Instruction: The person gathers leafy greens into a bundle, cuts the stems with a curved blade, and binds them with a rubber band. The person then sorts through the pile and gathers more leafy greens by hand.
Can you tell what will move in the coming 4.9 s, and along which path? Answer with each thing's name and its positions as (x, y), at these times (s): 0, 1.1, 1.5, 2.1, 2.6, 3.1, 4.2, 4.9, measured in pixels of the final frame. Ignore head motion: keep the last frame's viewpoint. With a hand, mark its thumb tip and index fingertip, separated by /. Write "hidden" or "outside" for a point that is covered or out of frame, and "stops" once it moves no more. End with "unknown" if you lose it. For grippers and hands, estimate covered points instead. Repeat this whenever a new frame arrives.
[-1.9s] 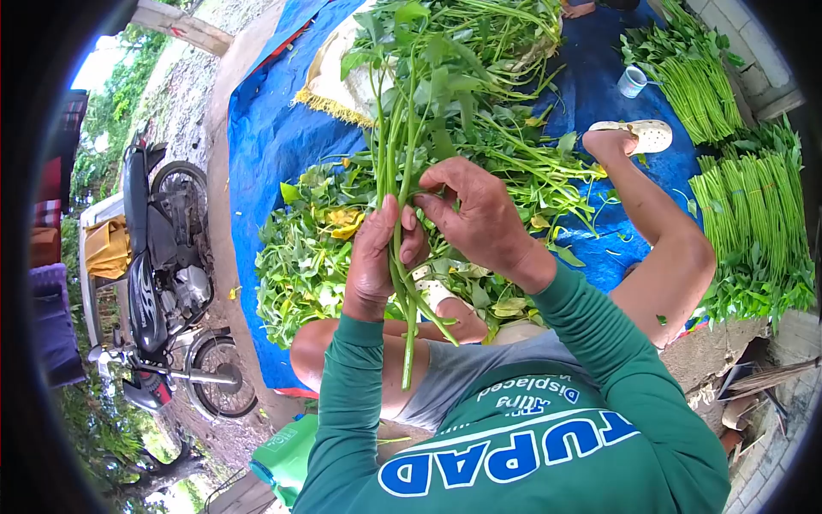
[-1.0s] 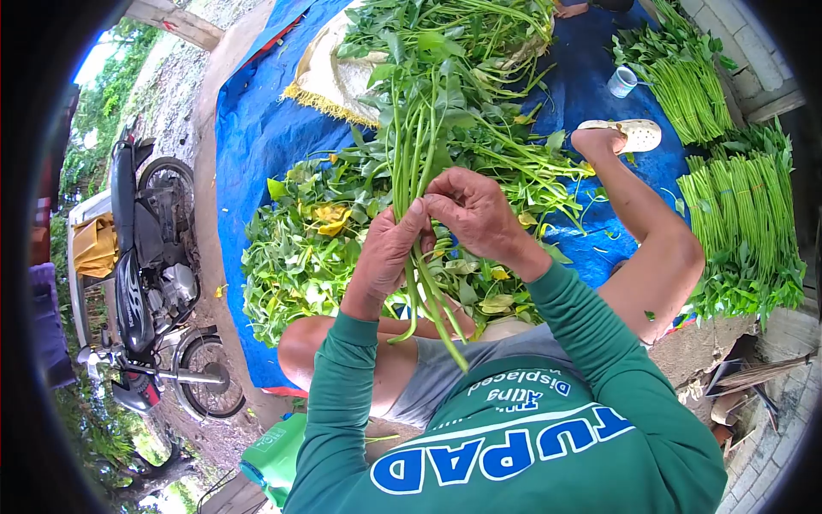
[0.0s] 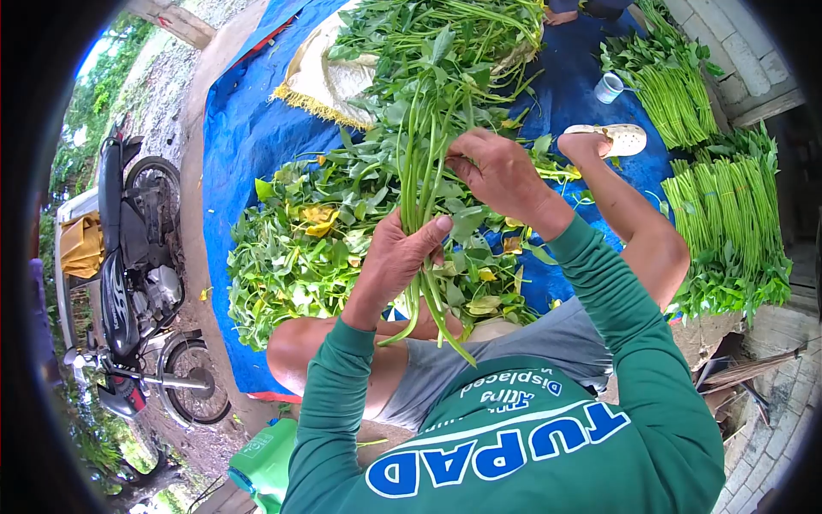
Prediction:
bunch of leafy green stems: (421, 173) (437, 173) (433, 184) (330, 167) (313, 176) (306, 183) (324, 184) (337, 176)
left hand: (448, 218)/(442, 225) (454, 226)/(445, 228) (468, 246)/(459, 247) (349, 177)/(359, 195) (343, 179)/(352, 197) (339, 189)/(353, 207) (352, 179)/(372, 196) (366, 180)/(384, 195)
right hand: (453, 163)/(452, 155) (475, 105)/(481, 116) (426, 109)/(419, 107) (514, 168)/(517, 168) (518, 162)/(519, 160) (511, 185)/(516, 175) (440, 178)/(430, 173) (453, 245)/(447, 233)

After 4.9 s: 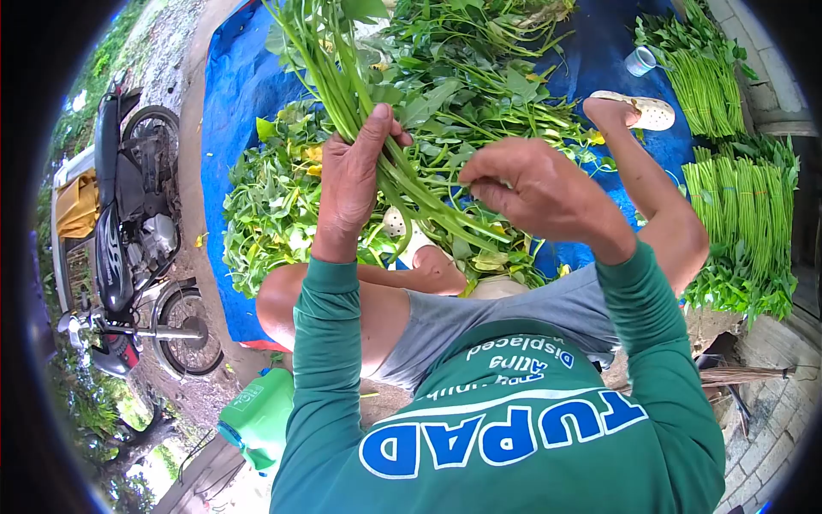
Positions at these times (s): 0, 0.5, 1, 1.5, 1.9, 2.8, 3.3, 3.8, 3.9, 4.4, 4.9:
bunch of leafy green stems: (347, 103) (395, 130) (359, 113) (341, 114) (340, 116) (378, 96) (383, 95) (372, 95) (365, 101) (389, 93) (385, 89)
single leafy green stem: hidden hidden (548, 182) (552, 140) (533, 118) (404, 85) (421, 56) hidden hidden hidden hidden
left hand: (381, 108)/(400, 128) (416, 143)/(423, 152) (382, 118)/(389, 131) (376, 121)/(384, 137) (379, 124)/(386, 140) (416, 132)/(435, 132) (415, 137)/(430, 136) (355, 140)/(386, 157) (339, 142)/(369, 162) (337, 146)/(370, 171) (343, 149)/(377, 179)
right hand: (476, 190)/(470, 176) (435, 110)/(439, 90) (552, 201)/(559, 203) (550, 167)/(551, 166) (552, 160)/(549, 150) (431, 173)/(428, 144) (441, 112)/(441, 104) (471, 128)/(471, 128) (500, 133)/(499, 126) (429, 150)/(426, 128) (441, 76)/(436, 60)

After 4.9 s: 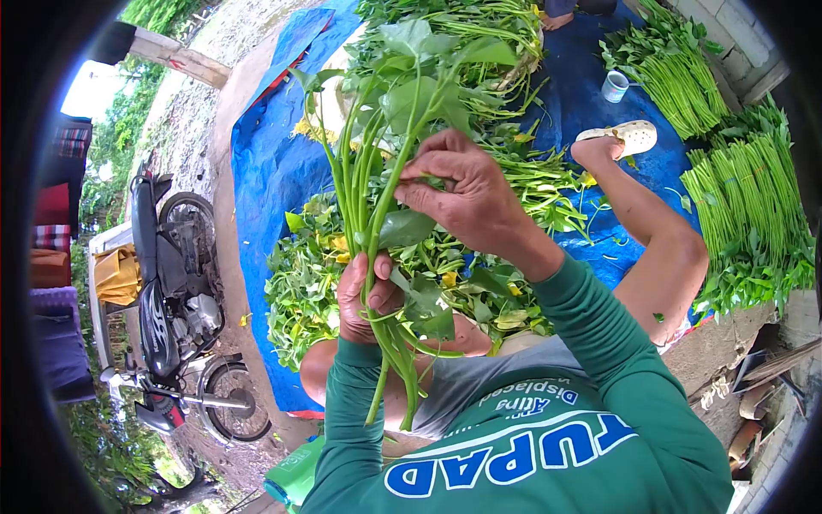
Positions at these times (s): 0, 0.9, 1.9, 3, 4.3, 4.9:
bunch of leafy green stems: (369, 206) (309, 217) (294, 228) (369, 216) (368, 207) (317, 223)
single leafy green stem: hidden hidden (455, 188) (392, 219) hidden hidden
left hand: (350, 252)/(377, 271) (329, 249)/(342, 244) (313, 226)/(323, 227) (393, 224)/(410, 224) (387, 222)/(394, 218) (328, 217)/(337, 212)
right hand: (403, 191)/(398, 177) (526, 102)/(513, 108) (488, 201)/(489, 198) (423, 233)/(420, 243) (435, 275)/(433, 247) (530, 205)/(536, 202)

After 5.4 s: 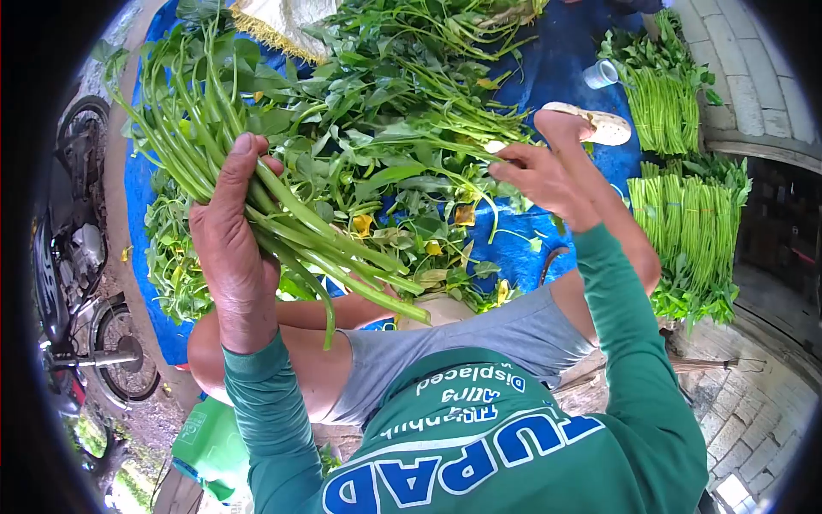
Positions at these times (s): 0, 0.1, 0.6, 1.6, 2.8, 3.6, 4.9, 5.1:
bunch of leafy green stems: (218, 167) (217, 171) (224, 175) (331, 144) (554, 109) (296, 137) (196, 179) (215, 166)
single leafy green stem: (462, 148) (488, 136) (499, 94) (373, 131) hidden hidden hidden hidden
left hand: (239, 146)/(257, 143) (235, 153)/(252, 151) (271, 176)/(285, 181) (381, 207)/(374, 178) (492, 233)/(400, 133) (322, 158)/(334, 155) (227, 178)/(233, 187) (241, 170)/(245, 176)
right hand: (499, 173)/(498, 160) (545, 168)/(534, 163) (531, 185)/(529, 175) (410, 270)/(404, 230) (506, 118)/(511, 107) (403, 305)/(389, 288) (422, 186)/(419, 181) (497, 172)/(498, 173)

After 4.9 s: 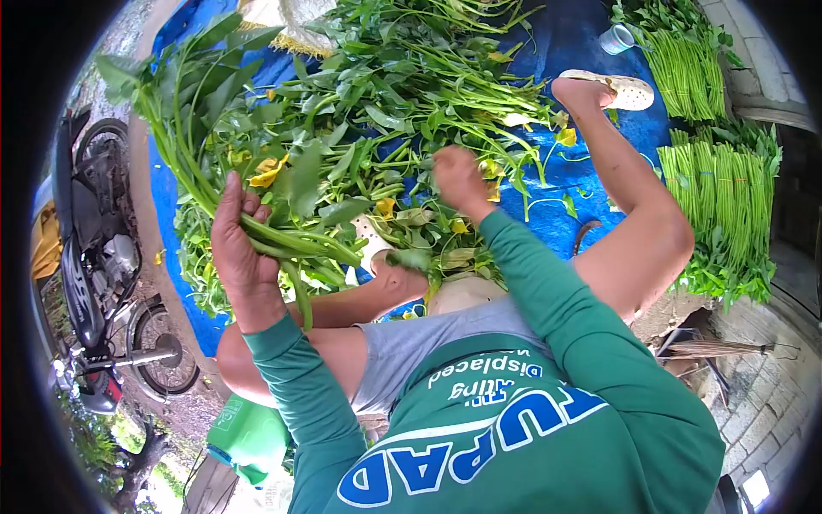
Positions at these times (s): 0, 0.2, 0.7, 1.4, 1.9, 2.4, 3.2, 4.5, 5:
bunch of leafy green stems: (205, 180) (222, 165) (236, 162) (259, 152) (288, 125) (274, 144) (244, 159) (243, 143) (277, 136)
single leafy green stem: hidden (487, 131) (484, 143) (486, 93) (447, 38) hidden hidden hidden hidden
leafy green stem with a yellow leaf: hidden hidden hidden hidden hidden hidden (475, 139) (522, 60) (532, 59)
left hand: (233, 175)/(241, 182) (247, 166)/(252, 171) (260, 160)/(267, 172) (294, 161)/(300, 183) (334, 151)/(340, 167) (325, 155)/(331, 170) (272, 148)/(275, 161) (290, 160)/(298, 192) (331, 162)/(331, 181)
right hand: (438, 164)/(436, 160) (518, 145)/(519, 147) (505, 168)/(513, 167) (538, 186)/(533, 166) (487, 139)/(488, 120) (350, 232)/(335, 191) (492, 154)/(494, 148) (517, 134)/(519, 132) (530, 109)/(533, 105)

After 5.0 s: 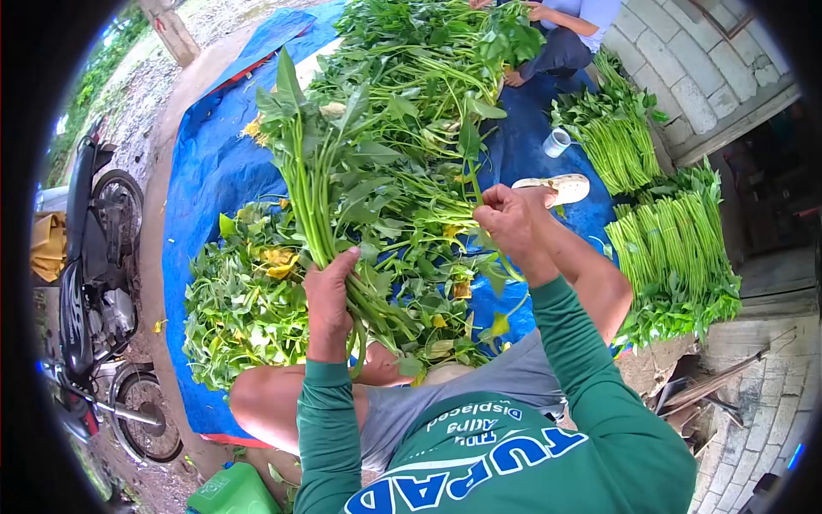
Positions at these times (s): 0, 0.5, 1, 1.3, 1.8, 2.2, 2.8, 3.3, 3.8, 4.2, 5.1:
bunch of leafy green stems: (319, 225) (366, 218) (402, 259) (400, 261) (364, 233) (332, 239) (347, 237) (301, 248) (283, 242) (306, 243) (269, 258)
left hand: (352, 247)/(351, 260) (402, 240)/(398, 248) (410, 271)/(429, 273) (411, 270)/(421, 277) (384, 238)/(387, 245) (352, 235)/(350, 246) (366, 244)/(365, 260) (323, 243)/(328, 255) (295, 250)/(307, 259) (321, 245)/(326, 265) (290, 257)/(295, 269)
right hand: (476, 211)/(479, 209) (482, 206)/(486, 204) (420, 280)/(417, 272) (415, 289)/(411, 286) (461, 293)/(453, 284) (448, 360)/(447, 353) (421, 328)/(426, 328) (398, 361)/(395, 346) (432, 288)/(431, 284) (413, 331)/(418, 322) (439, 249)/(441, 245)

